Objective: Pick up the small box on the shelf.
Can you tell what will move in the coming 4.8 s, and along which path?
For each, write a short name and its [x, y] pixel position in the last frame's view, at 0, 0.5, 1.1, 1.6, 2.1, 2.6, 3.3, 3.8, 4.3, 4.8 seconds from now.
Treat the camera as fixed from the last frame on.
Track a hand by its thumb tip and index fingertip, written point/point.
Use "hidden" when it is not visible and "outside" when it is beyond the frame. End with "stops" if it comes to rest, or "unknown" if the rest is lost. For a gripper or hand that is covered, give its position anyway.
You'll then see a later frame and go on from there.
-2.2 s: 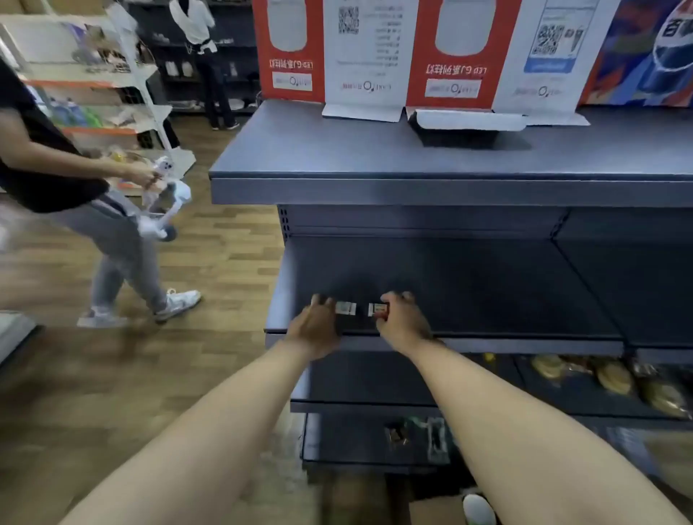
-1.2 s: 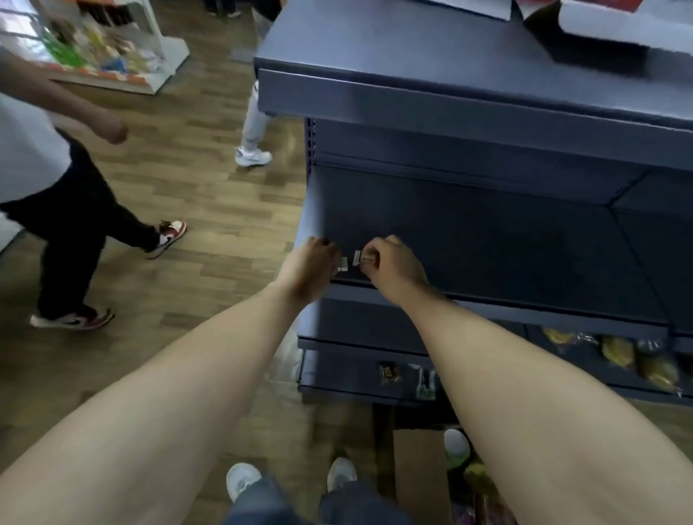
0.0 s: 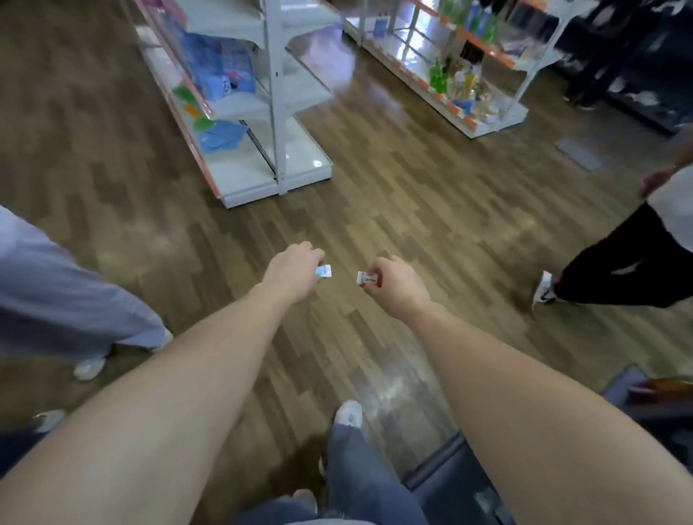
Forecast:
small teal and white box: [323, 271] [283, 165] [188, 107] [107, 57] outside outside outside outside outside hidden
small red and white box: [368, 278] [316, 167] [221, 100] [141, 48] outside outside outside outside outside outside
left hand: [319, 271]/[321, 262] [283, 164]/[285, 158] [188, 108]/[187, 103] [106, 56]/[105, 54] outside outside outside outside outside outside
right hand: [365, 284]/[371, 276] [314, 170]/[318, 165] [221, 104]/[218, 99] [141, 49]/[142, 48] outside outside outside outside outside outside

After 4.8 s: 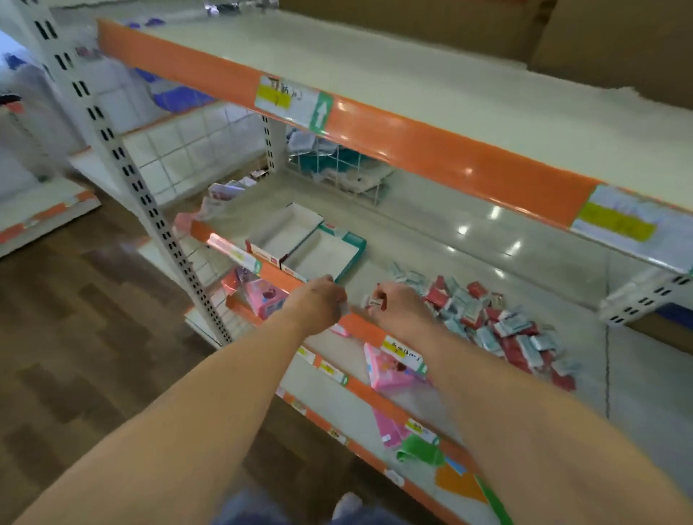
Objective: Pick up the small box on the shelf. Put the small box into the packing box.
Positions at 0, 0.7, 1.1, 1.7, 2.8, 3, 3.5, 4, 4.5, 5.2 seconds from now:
small teal and white box: hidden hidden hidden [384, 291] [328, 252] [309, 242] [292, 239] [306, 261] [300, 265] hidden
small red and white box: [376, 303] [409, 302] [407, 302] [412, 297] [353, 259] [333, 248] [312, 240] [338, 249] [327, 248] [303, 233]
left hand: [341, 301]/[343, 300] [375, 288]/[387, 290] [385, 293]/[387, 292] [376, 296]/[394, 284] [327, 251]/[338, 244] [308, 241]/[319, 234] [290, 240]/[304, 235] [307, 257]/[321, 254] [301, 258]/[320, 258] [269, 227]/[289, 230]
right hand: [372, 309]/[376, 306] [407, 304]/[417, 306] [402, 303]/[417, 294] [406, 297]/[421, 288] [352, 263]/[358, 257] [332, 252]/[340, 248] [311, 245]/[318, 241] [336, 252]/[346, 245] [324, 251]/[334, 243] [302, 236]/[308, 233]

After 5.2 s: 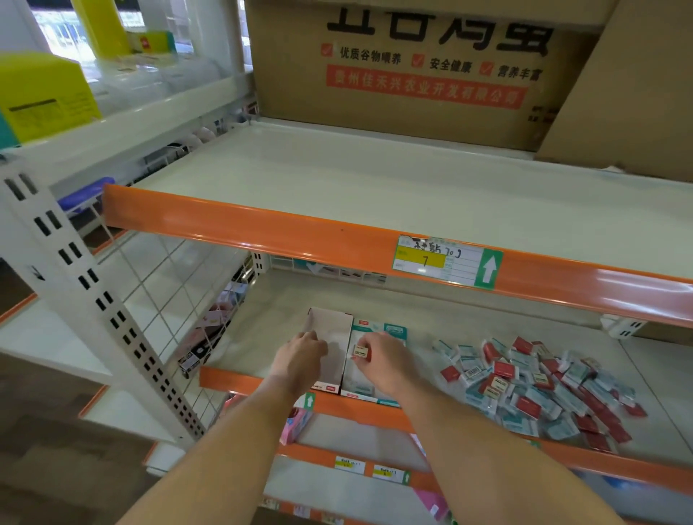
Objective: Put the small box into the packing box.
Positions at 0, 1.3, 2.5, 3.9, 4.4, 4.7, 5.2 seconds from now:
small red and white box: [361, 352] [318, 373] hidden [326, 378] stops
small teal and white box: hidden hidden hidden [472, 384] [477, 392] [486, 393] [480, 391]
left hand: [311, 354]/[330, 348] [289, 354]/[302, 343] [422, 380]/[426, 377] [455, 395]/[444, 380] [464, 393]/[457, 380] [453, 399]/[452, 382] [443, 396]/[447, 377]
right hand: [355, 354]/[358, 346] [329, 374]/[310, 364] [448, 388]/[441, 370] [470, 397]/[476, 367] [468, 399]/[477, 385] [470, 385]/[470, 375] [474, 397]/[476, 374]

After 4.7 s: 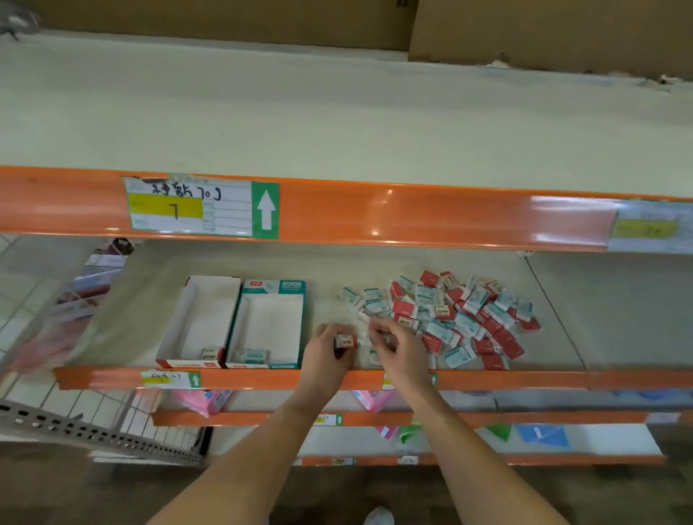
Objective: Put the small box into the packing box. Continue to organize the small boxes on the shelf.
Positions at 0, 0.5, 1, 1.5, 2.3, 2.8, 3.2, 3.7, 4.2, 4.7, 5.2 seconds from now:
small red and white box: [345, 341] [346, 341] [352, 345] [300, 322] [252, 338] [254, 339] [255, 339] [249, 326] [200, 326] [187, 346] [186, 349]
small teal and white box: [384, 338] [387, 336] [379, 330] [336, 321] [286, 341] [283, 351] [284, 353] hidden hidden hidden hidden
left hand: [353, 349]/[351, 332] [343, 348]/[348, 327] [352, 350]/[356, 331] [299, 326]/[301, 310] [253, 337]/[257, 320] [254, 336]/[257, 319] [255, 337]/[257, 319] [251, 327]/[250, 312] [197, 329]/[201, 312] [178, 335]/[190, 330] [171, 328]/[189, 330]
right hand: [369, 333]/[369, 322] [376, 342]/[378, 319] [377, 337]/[377, 321] [330, 331]/[328, 315] [280, 349]/[270, 327] [280, 348]/[266, 335] [280, 348]/[265, 333] [269, 326]/[263, 322] [219, 322]/[214, 308] [207, 335]/[197, 322] [207, 329]/[199, 320]

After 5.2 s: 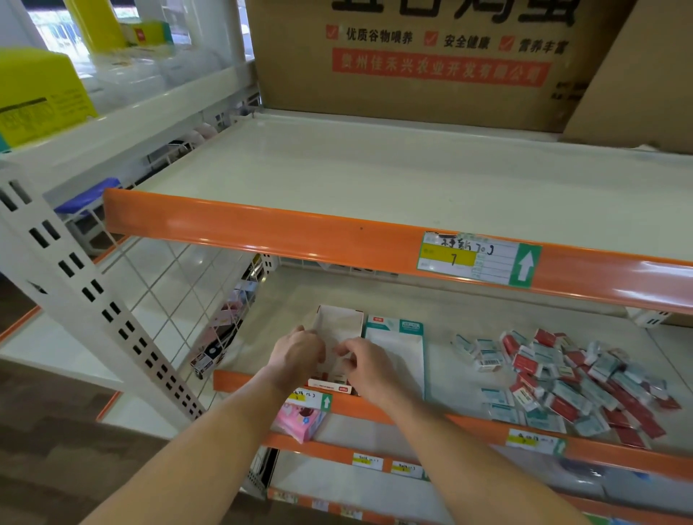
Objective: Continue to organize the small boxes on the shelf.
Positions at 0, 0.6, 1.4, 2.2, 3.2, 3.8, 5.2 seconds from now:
small red and white box: hidden hidden hidden [472, 387] [473, 384] [466, 368] [414, 353]
small red and white box: hidden hidden hidden [508, 371] [496, 378] [493, 376] [442, 361]
left hand: [312, 350]/[325, 354] [409, 353]/[422, 337] [494, 396]/[498, 355] [473, 395]/[476, 376] [475, 388]/[471, 373] [460, 368]/[470, 352] [408, 354]/[415, 339]
right hand: [344, 356]/[336, 346] [430, 361]/[423, 348] [496, 393]/[505, 368] [492, 371]/[501, 361] [497, 388]/[496, 360] [496, 380]/[497, 369] [431, 363]/[437, 354]

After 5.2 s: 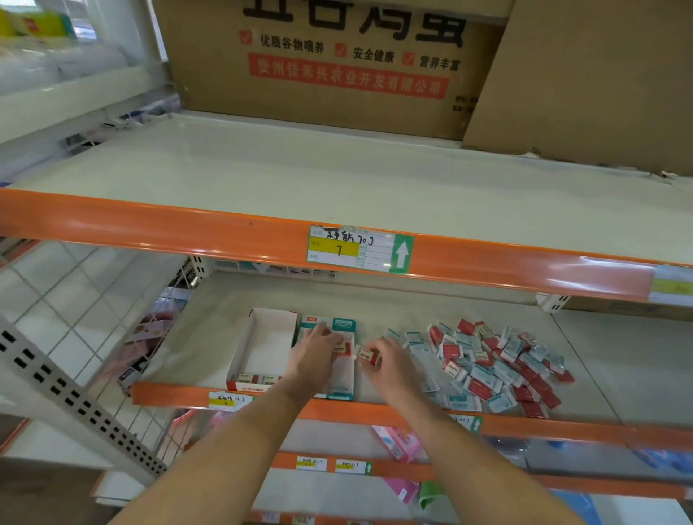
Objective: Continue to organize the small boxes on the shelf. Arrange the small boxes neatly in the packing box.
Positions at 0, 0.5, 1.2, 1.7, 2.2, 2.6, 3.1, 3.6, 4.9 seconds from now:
small red and white box: [342, 349] [284, 345] [256, 362] [249, 368] stops
small red and white box: [367, 354] [310, 347] [273, 355] [269, 367] stops
small teal and white box: hidden hidden hidden hidden [416, 385] [416, 385] hidden hidden [396, 387]
small teal and white box: hidden hidden hidden hidden [422, 399] [422, 399] [429, 392] [437, 386] [425, 383]
left hand: [335, 350]/[343, 335] [270, 342]/[285, 329] [247, 355]/[251, 357] [247, 345]/[252, 346] [239, 342]/[257, 327] [285, 338]/[301, 330] [357, 358]/[368, 352] [419, 391]/[424, 374] [393, 391]/[394, 361]
right hand: [357, 357]/[364, 348] [302, 352]/[308, 342] [261, 358]/[268, 343] [271, 363]/[265, 352] [285, 348]/[275, 335] [328, 347]/[320, 333] [387, 367]/[381, 353] [418, 391]/[428, 374] [415, 393]/[423, 380]

